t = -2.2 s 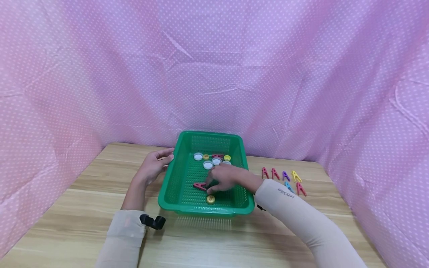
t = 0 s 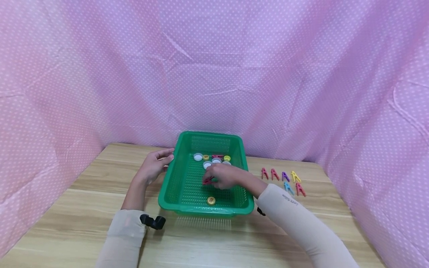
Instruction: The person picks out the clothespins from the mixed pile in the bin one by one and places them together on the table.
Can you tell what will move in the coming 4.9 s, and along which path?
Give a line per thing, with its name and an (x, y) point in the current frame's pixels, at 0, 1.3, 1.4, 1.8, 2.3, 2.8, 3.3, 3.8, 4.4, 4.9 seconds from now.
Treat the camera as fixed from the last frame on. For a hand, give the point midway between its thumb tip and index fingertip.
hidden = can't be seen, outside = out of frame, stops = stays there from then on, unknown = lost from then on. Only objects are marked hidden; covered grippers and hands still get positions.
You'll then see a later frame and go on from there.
red clothespin: (208, 182) (240, 159) (245, 158) (262, 158) (271, 168) (279, 177) (277, 181) (277, 184) stops
right hand: (205, 185) (238, 161) (242, 160) (258, 160) (268, 170) (277, 179) (274, 185) stops

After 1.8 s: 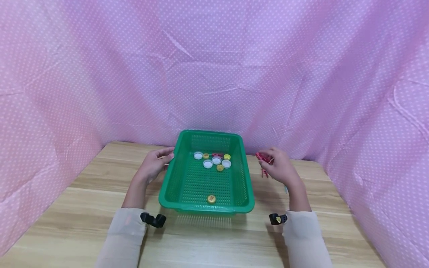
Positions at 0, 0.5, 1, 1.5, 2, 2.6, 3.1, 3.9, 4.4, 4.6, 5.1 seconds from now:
red clothespin: (262, 157) (271, 167) (279, 176) (277, 180) (277, 183) (276, 184) (277, 184) (278, 185) (278, 185) (278, 185) hidden
right hand: (258, 159) (269, 169) (277, 178) (275, 184) (277, 187) (274, 186) (275, 187) (277, 175) (265, 154) (255, 149) (228, 148)

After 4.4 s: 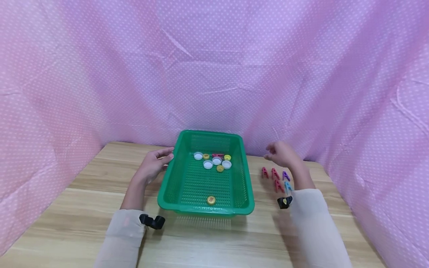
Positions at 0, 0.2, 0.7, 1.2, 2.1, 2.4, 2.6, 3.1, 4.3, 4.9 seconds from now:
red clothespin: (218, 156) (218, 156) (218, 156) (218, 156) (217, 156) (217, 156) (217, 157) (214, 167) (213, 176) (211, 171)
white bottle cap: (217, 161) (217, 161) (217, 161) (217, 161) (217, 161) (217, 161) (217, 163) (204, 166) stops
right hand: (265, 155) (256, 149) (227, 149) (218, 151) (213, 157) (214, 158) (214, 159) (213, 170) (211, 179) (209, 173)

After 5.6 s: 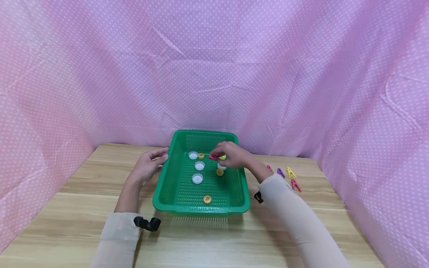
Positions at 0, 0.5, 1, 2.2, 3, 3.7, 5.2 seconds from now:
red clothespin: (214, 157) (236, 149) (253, 154) (262, 175) (264, 180) (263, 184) (263, 185)
right hand: (212, 160) (232, 152) (248, 157) (260, 178) (259, 184) (260, 188) (260, 177)

